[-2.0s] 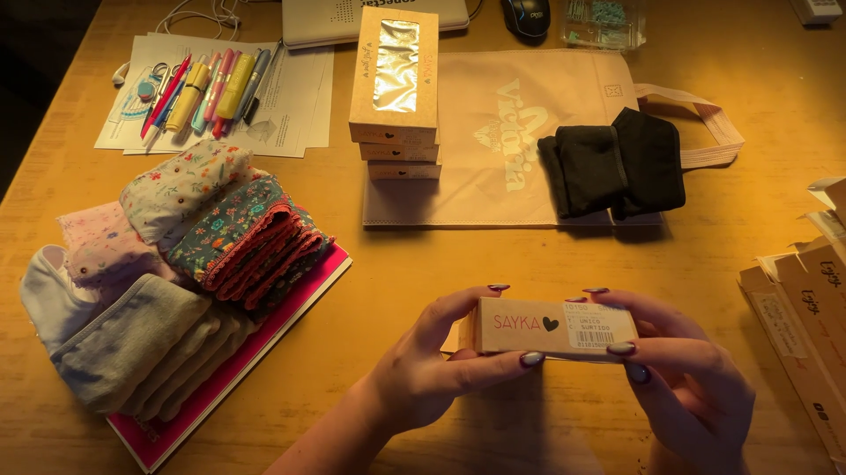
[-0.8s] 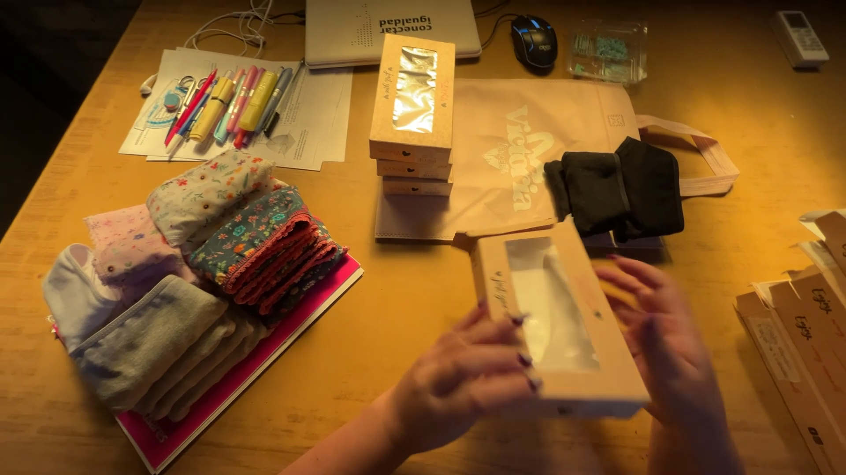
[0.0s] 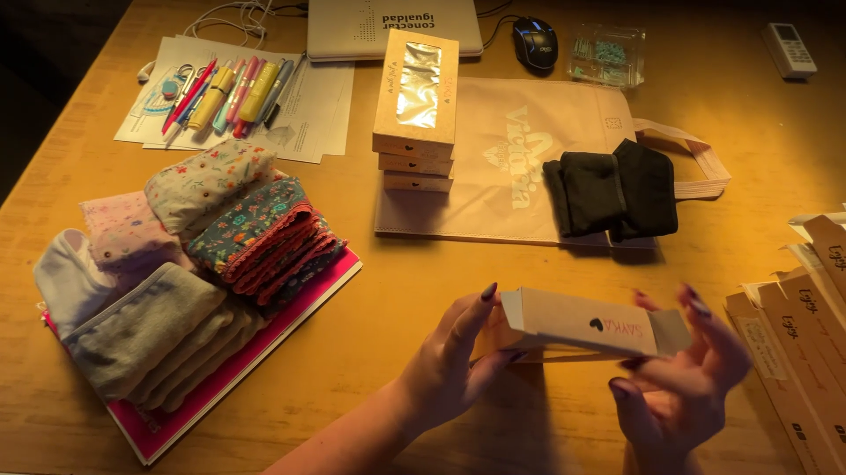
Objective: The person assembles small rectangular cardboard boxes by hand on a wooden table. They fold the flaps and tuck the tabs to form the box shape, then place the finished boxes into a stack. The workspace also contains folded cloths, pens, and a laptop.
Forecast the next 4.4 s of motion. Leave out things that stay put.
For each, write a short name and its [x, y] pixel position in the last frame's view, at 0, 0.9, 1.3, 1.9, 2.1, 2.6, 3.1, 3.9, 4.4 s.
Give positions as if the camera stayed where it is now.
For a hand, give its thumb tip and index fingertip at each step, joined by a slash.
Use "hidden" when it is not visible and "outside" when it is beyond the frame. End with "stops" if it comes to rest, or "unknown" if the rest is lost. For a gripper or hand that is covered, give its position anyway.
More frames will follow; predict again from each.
kraft cardboard window box: [582, 330] [589, 360] [592, 366] [586, 342] [585, 342] [598, 361] [593, 364] [582, 363] [573, 359]
left hand: [508, 351]/[487, 296] [501, 368]/[527, 347] [511, 372]/[529, 358] [512, 367]/[525, 332] [509, 371]/[527, 335] [524, 376]/[543, 352] [513, 377]/[527, 347] [510, 369]/[538, 365] [509, 370]/[540, 373]
right hand: [623, 377]/[647, 361] [600, 408]/[604, 339] [601, 412]/[624, 349] [608, 374]/[665, 337] [618, 378]/[624, 359] [663, 397]/[703, 386] [693, 389]/[665, 382] [692, 411]/[647, 397] [651, 399]/[634, 392]

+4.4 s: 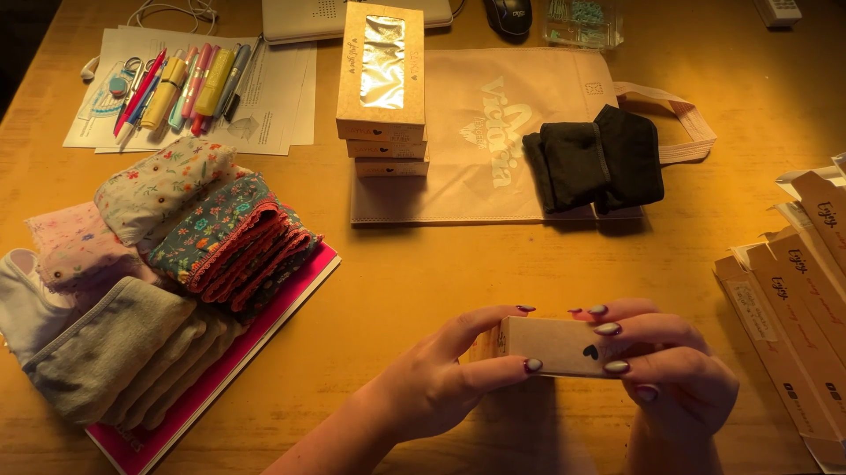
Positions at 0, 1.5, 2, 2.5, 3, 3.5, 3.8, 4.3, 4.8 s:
kraft cardboard window box: [560, 347] [383, 45] [373, 40] stops
kraft cardboard window box: hidden hidden outside outside outside outside [830, 259] [474, 245] [598, 314]
left hand: [494, 363]/[526, 366] [546, 403]/[571, 404] [549, 428]/[558, 421] [557, 413]/[566, 406] [565, 426]/[569, 425] [567, 440]/[567, 427] [535, 380]/[530, 350] [432, 279]/[385, 225] [479, 327]/[488, 304]
right hand: [642, 384]/[625, 378] [427, 59]/[436, 82] [594, 387]/[597, 376] outside outside outside outside [501, 367]/[490, 371] [569, 350]/[645, 331]

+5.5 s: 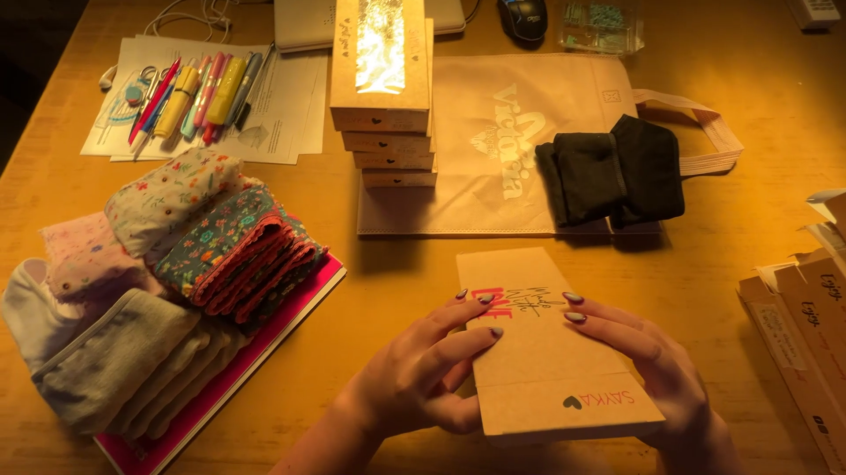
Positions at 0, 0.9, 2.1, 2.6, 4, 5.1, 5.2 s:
kraft cardboard window box: [549, 343] [566, 351] [556, 338] [559, 341] [547, 337] [583, 338] [584, 352]
left hand: [460, 337]/[496, 396] [472, 371]/[466, 340] [491, 355]/[512, 376] [503, 369]/[516, 389] [500, 389]/[487, 324] [489, 360]/[488, 334] [492, 372]/[501, 353]
right hand: [601, 393]/[584, 323] [597, 373]/[635, 332] [693, 432]/[645, 352] [631, 385]/[691, 381] [611, 373]/[606, 377] [604, 388]/[638, 324] [620, 410]/[682, 408]

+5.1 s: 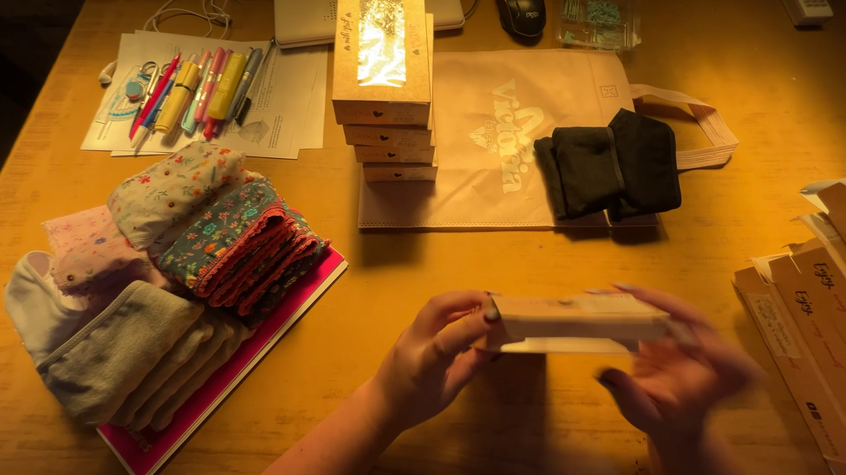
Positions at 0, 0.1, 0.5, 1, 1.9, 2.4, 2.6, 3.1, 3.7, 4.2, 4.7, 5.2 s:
kraft cardboard window box: [582, 325] [582, 337] [575, 386] [545, 387] [549, 376] [540, 381] [549, 359] [547, 323] [583, 369] [575, 364] [561, 364] [581, 384]
left hand: [489, 347]/[489, 319] [492, 359]/[502, 338] [507, 436]/[480, 381] [486, 414]/[461, 381] [510, 408]/[511, 387] [502, 394]/[510, 401] [490, 403]/[462, 356] [480, 361]/[460, 303] [507, 403]/[514, 379] [503, 400]/[500, 366] [512, 409]/[494, 342] [496, 426]/[513, 371]
right hand: [602, 372]/[635, 310] [617, 392]/[678, 388] [619, 431]/[625, 386] [635, 397]/[638, 377] [584, 412]/[615, 330] [575, 413]/[635, 339] [561, 403]/[630, 330] [549, 376]/[626, 293] [612, 426]/[670, 334] [611, 394]/[680, 369] [615, 410]/[641, 375] [646, 427]/[730, 374]

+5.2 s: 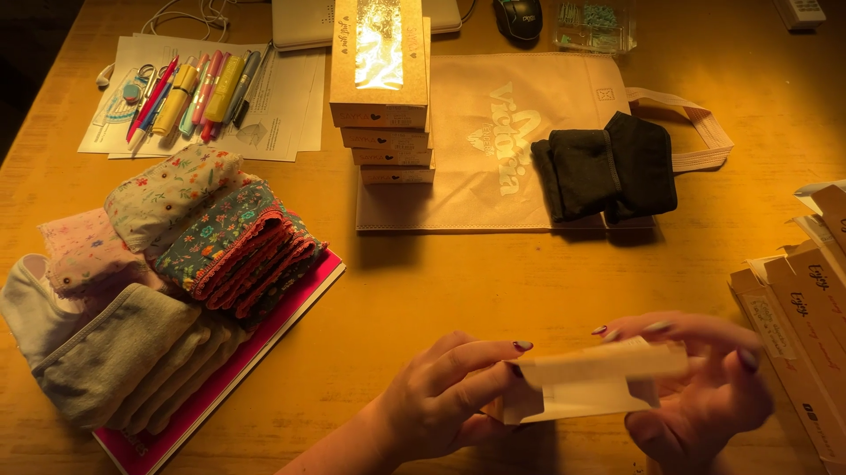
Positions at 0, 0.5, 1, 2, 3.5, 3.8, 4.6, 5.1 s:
kraft cardboard window box: [582, 383] [575, 387] [565, 381] [553, 380] [524, 280] [528, 113] [473, 110] [473, 110]
kraft cardboard window box: [831, 211] [831, 211] [831, 211] [831, 211] [831, 211] [831, 211] [831, 211] outside
left hand: [497, 426]/[514, 371] [504, 422]/[485, 377] [518, 410]/[507, 355] [516, 398]/[524, 399] [502, 380]/[521, 368] [521, 426]/[540, 422] [547, 418]/[526, 448] [543, 414]/[546, 431]
right hand: [647, 425]/[729, 372] [660, 414]/[666, 394] [647, 425]/[638, 410] [589, 410]/[619, 389] [596, 337]/[565, 280] [540, 179]/[542, 154] [530, 288]/[545, 261] outside

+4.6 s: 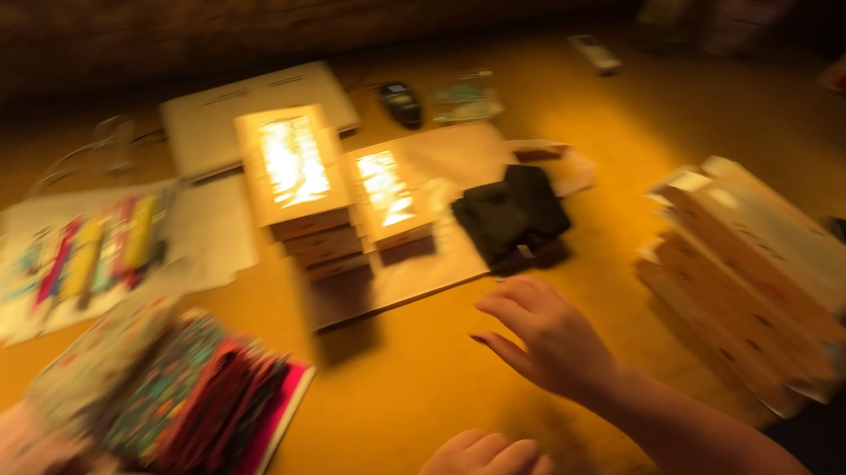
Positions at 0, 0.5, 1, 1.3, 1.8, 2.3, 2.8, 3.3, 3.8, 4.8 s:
kraft cardboard window box: [773, 231] [760, 229] [583, 300] [424, 364] [507, 362] [514, 362] [491, 355] [501, 369] [508, 376] [503, 383]
left hand: [532, 443]/outside [529, 441]/[537, 456] [518, 439]/[524, 415] [486, 427]/[450, 372] [445, 388]/[440, 357] [466, 409]/[486, 425] [456, 402]/[466, 426] [442, 420]/[444, 404] [446, 416]/[448, 397] [458, 401]/[477, 408]
right hand: [479, 331]/[483, 303] [743, 274]/[781, 191] unknown

